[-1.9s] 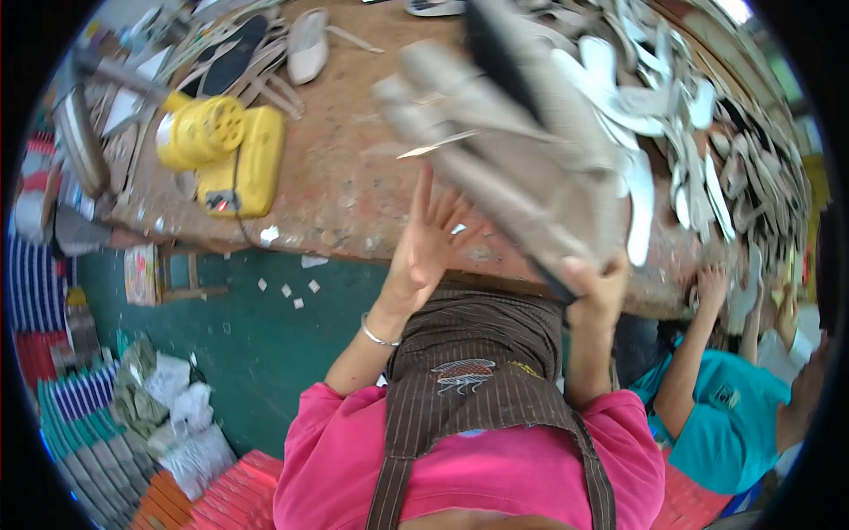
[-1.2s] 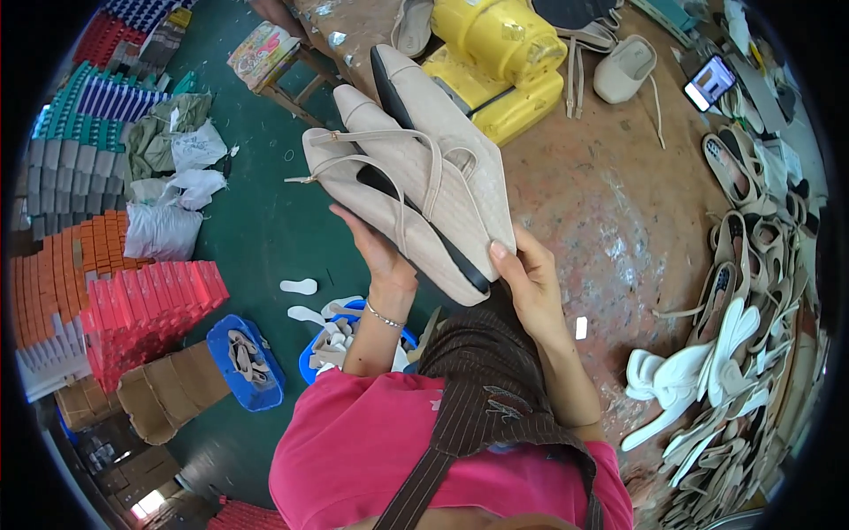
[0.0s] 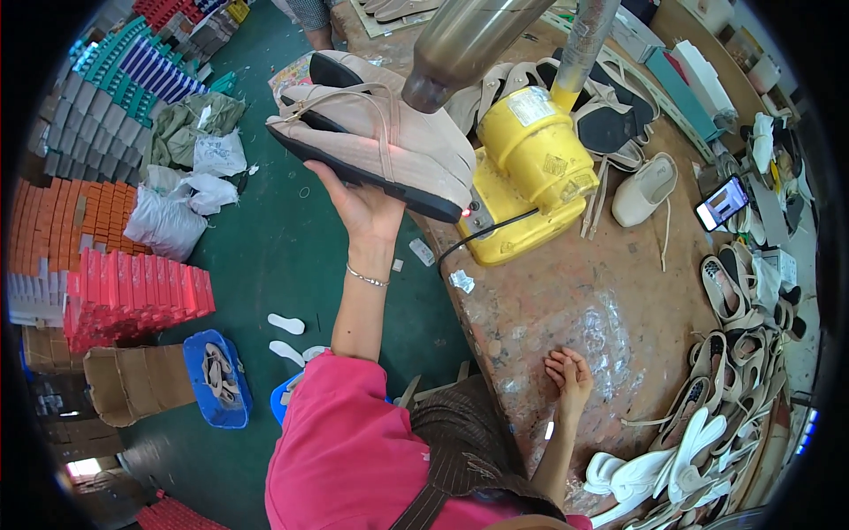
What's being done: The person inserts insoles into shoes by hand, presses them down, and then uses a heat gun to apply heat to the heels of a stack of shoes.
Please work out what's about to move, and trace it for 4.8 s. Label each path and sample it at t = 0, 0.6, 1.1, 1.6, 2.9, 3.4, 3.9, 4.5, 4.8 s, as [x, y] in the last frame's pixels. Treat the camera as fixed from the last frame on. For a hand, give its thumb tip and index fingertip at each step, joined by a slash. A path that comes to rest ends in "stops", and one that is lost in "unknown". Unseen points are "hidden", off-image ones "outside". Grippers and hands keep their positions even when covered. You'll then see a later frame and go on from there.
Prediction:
stack of beige strapped shoes: [378, 139] [367, 160] [424, 280] [665, 151] hidden hidden hidden hidden hidden
beige strapped flat shoe: [686, 411] [686, 411] [686, 411] [686, 411] [654, 426] [546, 412] [548, 414] [544, 412] [556, 407]
beige and white insole: hidden hidden hidden hidden outside [601, 445] [540, 412] [542, 410] [555, 402]
left hand: [304, 163]/[352, 130] [283, 200]/[331, 159] [379, 268]/[381, 254] [650, 113]/[652, 118] [627, 419]/[634, 426] [501, 383]/[510, 354] [513, 378]/[519, 355] [516, 358]/[517, 357] [513, 371]/[508, 373]
right hand: [570, 357]/[563, 349] [570, 356]/[564, 347] [564, 352]/[559, 342] [546, 358]/[545, 346] outside/[669, 525] [591, 465]/[609, 447] [532, 410]/[536, 396] [514, 412]/[515, 388] [560, 419]/[566, 400]

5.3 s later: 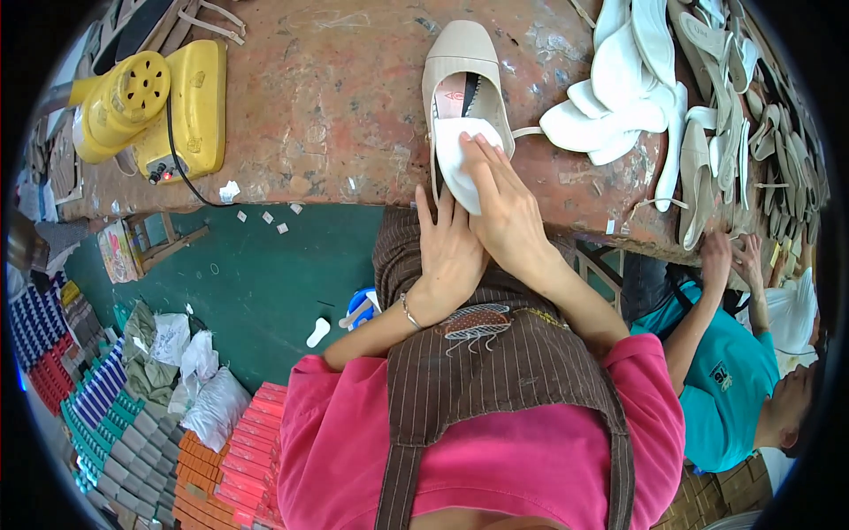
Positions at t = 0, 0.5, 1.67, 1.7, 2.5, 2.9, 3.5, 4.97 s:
beige strapped flat shoe: [466, 113] [463, 106] [284, 70] [289, 58] [285, 89] stops
beige strapped flat shoe: outside outside outside outside [468, 125] [449, 153] [438, 154] [481, 112]
beige and white insole: [467, 162] [464, 133] [274, 93] [280, 80] [285, 104] stops
beige and white insole: hidden hidden [634, 6] [640, 10] [692, 121] [470, 161] [444, 157] [478, 131]
left hand: [486, 233]/[479, 188] [483, 228]/[475, 186] [325, 91]/[314, 84] [344, 65]/[334, 51] [427, 177]/[444, 159] [365, 174]/[341, 153] [367, 155]/[356, 148] [483, 236]/[485, 193]
right hand: [477, 186]/[466, 165] [449, 117]/[452, 80] [633, 26]/[653, 21] [634, 28]/[656, 23] [712, 116]/[687, 75] [449, 177]/[432, 155] [417, 172]/[399, 152] [470, 130]/[476, 96]

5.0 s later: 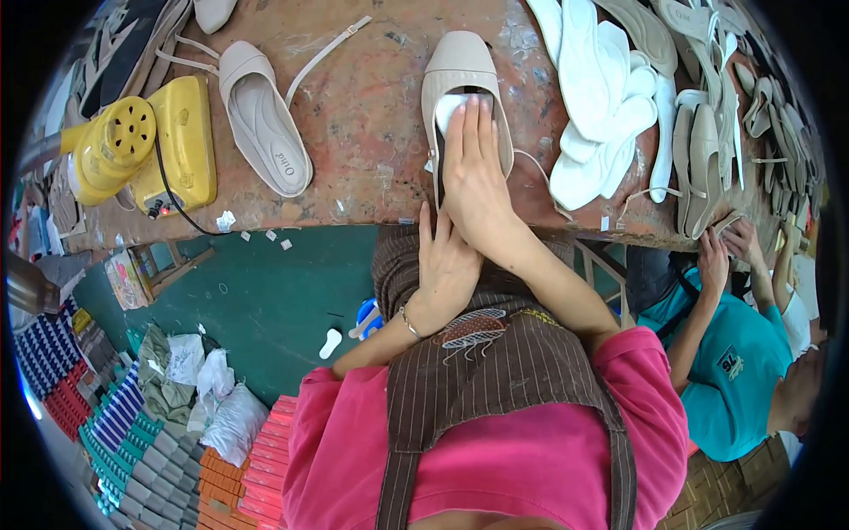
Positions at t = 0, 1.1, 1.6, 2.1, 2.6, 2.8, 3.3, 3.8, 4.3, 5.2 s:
beige strapped flat shoe: [466, 119] [352, 36] [253, 100] [255, 111] stops
beige strapped flat shoe: hidden outside outside outside [472, 154] [477, 155] [473, 163] [473, 155] [503, 120] [503, 121]
beige and white insole: [464, 139] [349, 60] [255, 121] [258, 129] stops
beige and white insole: hidden [593, 113] [577, 102] [662, 134] [545, 159] [504, 163] [477, 163] [477, 154] [503, 166] [504, 141]
left hand: [479, 243]/[477, 201] [390, 146]/[377, 147] [300, 150]/[279, 158] outside [435, 208]/[452, 186] [428, 213]/[416, 190] [396, 145]/[386, 142] [381, 144]/[378, 151] [500, 245]/[500, 217] [503, 237]/[505, 202]
right hand: [455, 139]/[458, 104] [579, 61]/[605, 45] [583, 86]/[576, 93] [678, 131]/[664, 87] [546, 176]/[538, 129] [487, 178]/[468, 156] [450, 173]/[434, 156] [469, 179]/[459, 159] [509, 190]/[512, 166] [487, 137]/[494, 98]

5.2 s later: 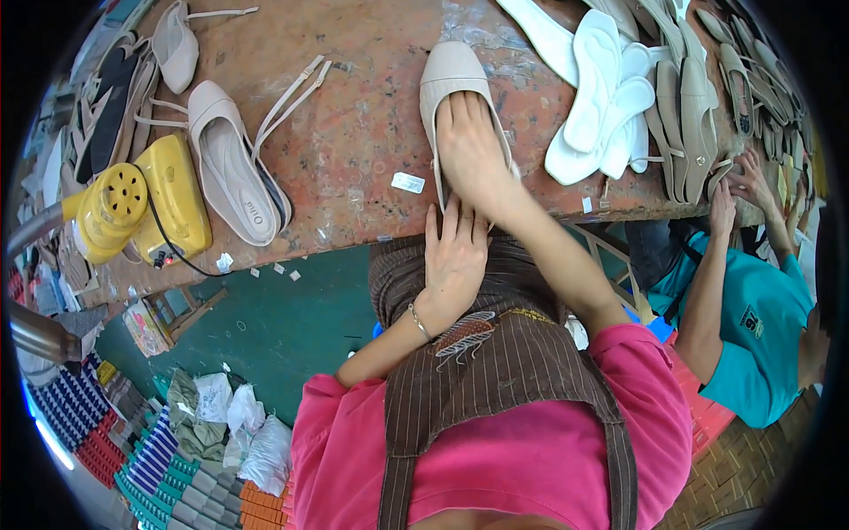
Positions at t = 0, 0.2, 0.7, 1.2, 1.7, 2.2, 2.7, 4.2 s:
beige strapped flat shoe: [464, 126] [463, 133] [426, 100] [218, 155] stops
beige strapped flat shoe: outside outside outside outside outside outside [418, 167] [401, 187]
beige and white insole: [467, 146] [470, 150] [424, 114] [223, 173] stops
beige and white insole: hidden hidden [588, 72] [627, 92] [591, 120] [610, 139] [543, 142] [418, 191]
left hand: [484, 240]/[480, 205] [483, 243]/[478, 209] [442, 180]/[431, 175] [264, 210]/[249, 201] outside outside [418, 254]/[422, 250] [331, 209]/[329, 205]
right hand: [448, 146]/[447, 107] [449, 146]/[446, 122] [567, 94]/[580, 77] [630, 96]/[646, 70] [592, 117]/[574, 129] [632, 125]/[608, 68] [560, 166]/[545, 123] [383, 233]/[354, 218]

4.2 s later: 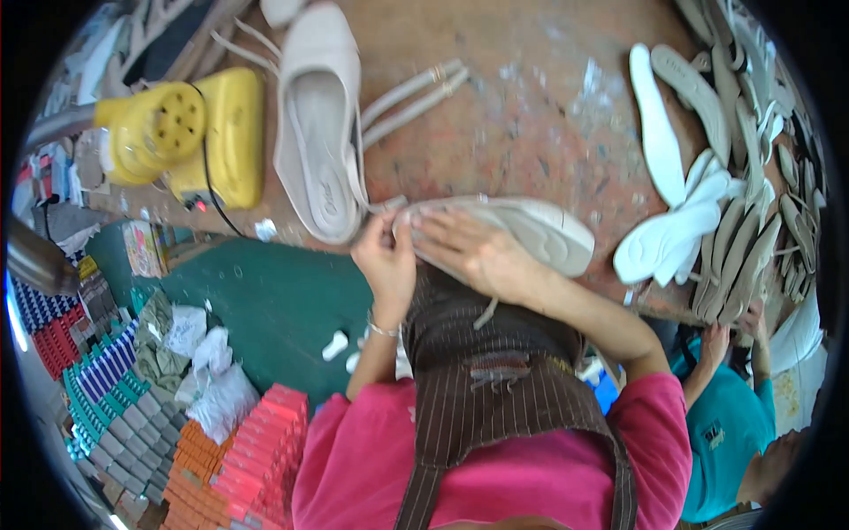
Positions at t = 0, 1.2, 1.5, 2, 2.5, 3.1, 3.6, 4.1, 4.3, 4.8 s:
beige strapped flat shoe: [349, 164] [349, 164] [349, 164] hidden hidden hidden hidden [236, 288] [216, 260] [183, 222]
beige strapped flat shoe: [333, 148] [333, 148] [333, 148] hidden hidden hidden hidden [199, 329] [183, 294] [146, 262]
beige strapped flat shoe: [318, 126] [318, 126] [318, 126] [318, 126] [318, 126] hidden hidden [197, 324] [182, 289] [151, 264]
beige strapped flat shoe: [494, 235] [541, 186] [544, 185] [547, 178] [545, 196] [323, 109] [293, 155] [170, 336] [158, 305] [127, 285]
beige and white insole: [497, 236] [529, 222] [538, 204] [545, 200] [541, 223] [341, 134] [313, 189] hidden hidden hidden
left hand: [403, 217]/[401, 212] [524, 309]/[532, 274] [526, 304]/[534, 275] [533, 297]/[538, 267] [370, 227]/[335, 217] [303, 162]/[324, 143] [321, 218]/[321, 185] [223, 321]/[216, 293] [208, 306]/[207, 282] [173, 271]/[171, 247]
right hand: [452, 264]/[428, 240] [520, 250]/[524, 204] [522, 217]/[537, 177] [529, 184]/[538, 152] [562, 229]/[572, 206] [369, 121]/[375, 100] [355, 232]/[332, 147] [346, 278]/[318, 258] [456, 200]/[442, 168] [489, 194]/[488, 152]

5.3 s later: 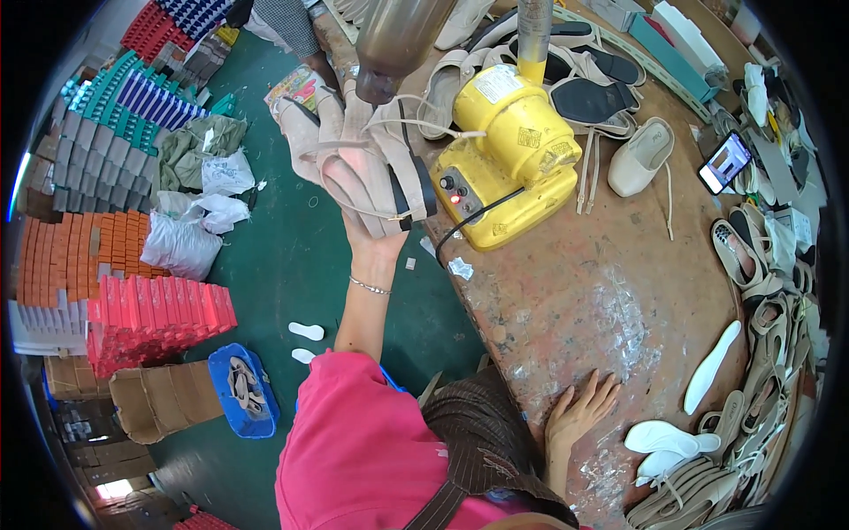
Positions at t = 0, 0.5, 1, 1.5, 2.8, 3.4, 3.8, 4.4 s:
beige strapped flat shoe: [409, 166] [382, 173] [586, 329] hidden hidden hidden hidden hidden
beige strapped flat shoe: [385, 159] [358, 168] [562, 318] hidden hidden hidden hidden hidden
beige strapped flat shoe: [348, 159] [327, 171] [534, 285] hidden hidden hidden hidden hidden
beige strapped flat shoe: [308, 148] [286, 177] [504, 237] [561, 8] hidden hidden hidden hidden
stack of beige textured shoes: [683, 493] [683, 493] [683, 493] [683, 493] [575, 336] [380, 261] [353, 158] [356, 133]
left hand: [341, 177]/[370, 152] [323, 194]/[359, 161] [495, 201]/[516, 188] [561, 2]/[557, 2] [472, 360]/[533, 295] [304, 296]/[340, 242] [303, 190]/[333, 156] [297, 167]/[331, 135]
right hand: [574, 389]/[599, 371] [572, 389]/[599, 371] [560, 386]/[590, 370] [631, 490]/[646, 510] [564, 467]/[598, 443] [487, 370]/[514, 325] [581, 376]/[598, 358] [581, 375]/[596, 358]

